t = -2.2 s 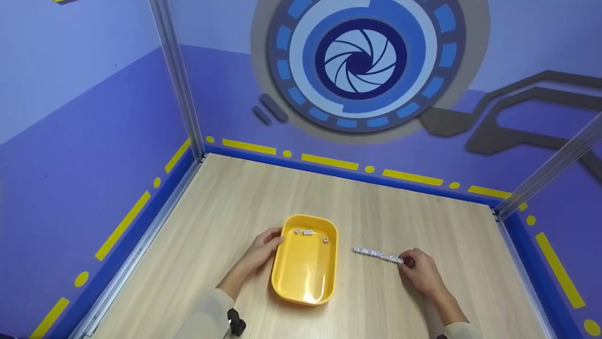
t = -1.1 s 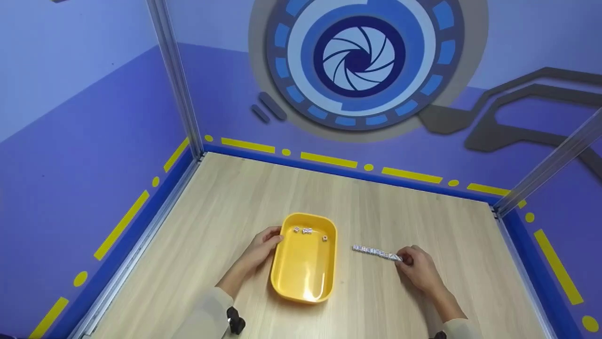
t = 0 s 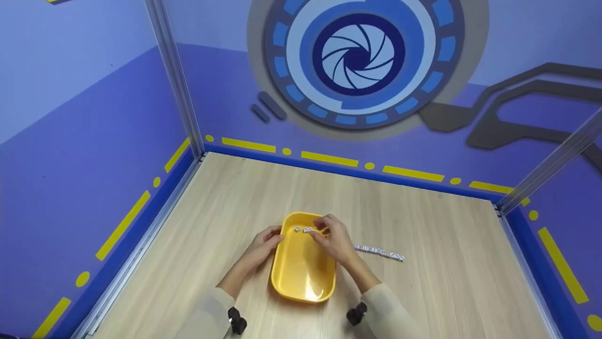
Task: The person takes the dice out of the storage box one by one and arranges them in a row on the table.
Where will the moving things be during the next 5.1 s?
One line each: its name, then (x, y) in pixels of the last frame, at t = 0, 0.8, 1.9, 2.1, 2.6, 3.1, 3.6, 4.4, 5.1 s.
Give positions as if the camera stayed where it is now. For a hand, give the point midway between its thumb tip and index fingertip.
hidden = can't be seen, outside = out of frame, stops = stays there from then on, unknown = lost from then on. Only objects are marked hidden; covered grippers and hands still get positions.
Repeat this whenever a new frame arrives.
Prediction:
small white die: (297, 229) hidden hidden hidden (301, 231) (347, 236) (403, 241) (408, 259) (407, 258)
right hand: (315, 231) (299, 231) (298, 237) (297, 237) (300, 233) (349, 239) (404, 245) (410, 263) (405, 263)

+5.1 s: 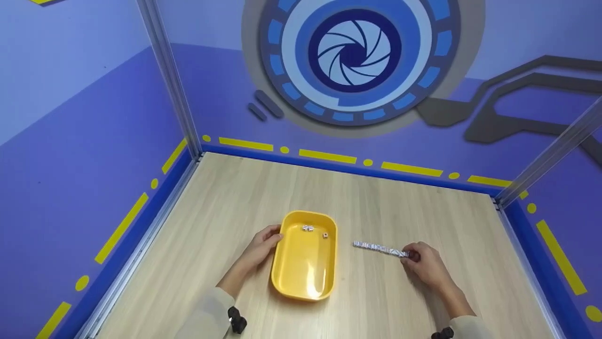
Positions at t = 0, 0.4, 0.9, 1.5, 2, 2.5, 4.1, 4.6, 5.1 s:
small white die: (305, 228) (305, 228) (305, 228) (305, 228) (305, 228) (305, 228) hidden (301, 231) (320, 226)
right hand: (405, 259) (404, 257) (404, 256) (405, 257) (396, 240) (333, 221) unknown

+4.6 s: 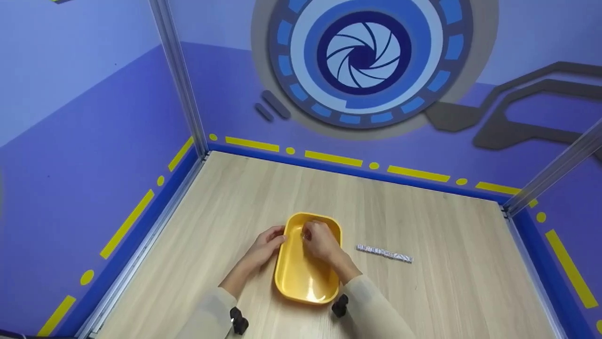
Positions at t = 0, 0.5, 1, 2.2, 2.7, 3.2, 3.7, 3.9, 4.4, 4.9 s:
small white die: (305, 233) (324, 228) (387, 229) (416, 261) stops
right hand: (308, 238) (325, 231) (387, 233) (418, 264) (416, 264) (414, 264) (415, 263) (414, 263) (413, 263) (413, 258)

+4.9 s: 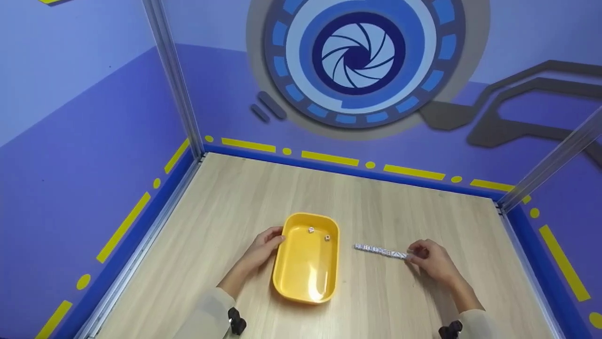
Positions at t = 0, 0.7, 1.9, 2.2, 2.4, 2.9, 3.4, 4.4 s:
small white die: (311, 230) (311, 230) hidden hidden hidden (309, 232) (302, 235) (393, 227)
right hand: (410, 256) (339, 232) (310, 229) (312, 232) (312, 232) (312, 234) (306, 237) (394, 231)

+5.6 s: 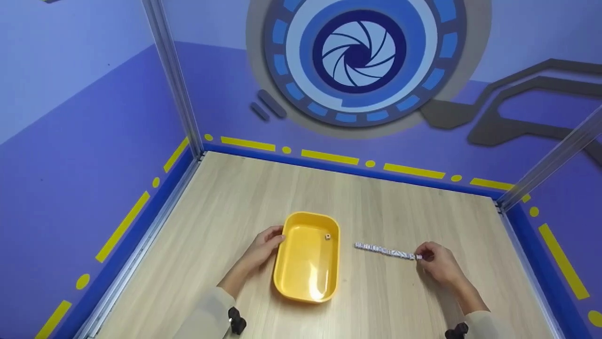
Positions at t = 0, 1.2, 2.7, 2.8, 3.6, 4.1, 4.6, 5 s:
right hand: (420, 260) (415, 260) (317, 228) (316, 230) (317, 234) stops

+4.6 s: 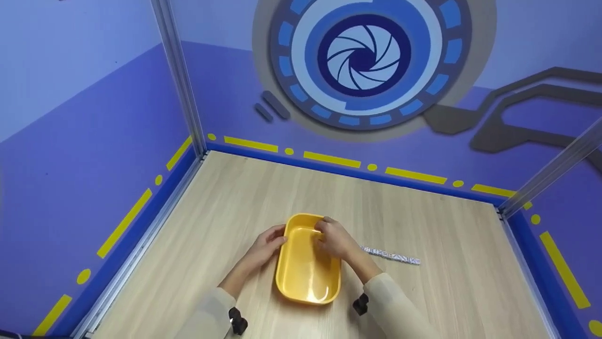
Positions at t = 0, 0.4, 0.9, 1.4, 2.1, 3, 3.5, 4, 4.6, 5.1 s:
small white die: hidden hidden hidden hidden hidden hidden (327, 226) (366, 228) (413, 242) (430, 262)
right hand: (320, 237) (318, 237) (319, 235) (318, 236) (319, 239) (322, 242) (329, 229) (369, 231) (414, 244) (432, 264)

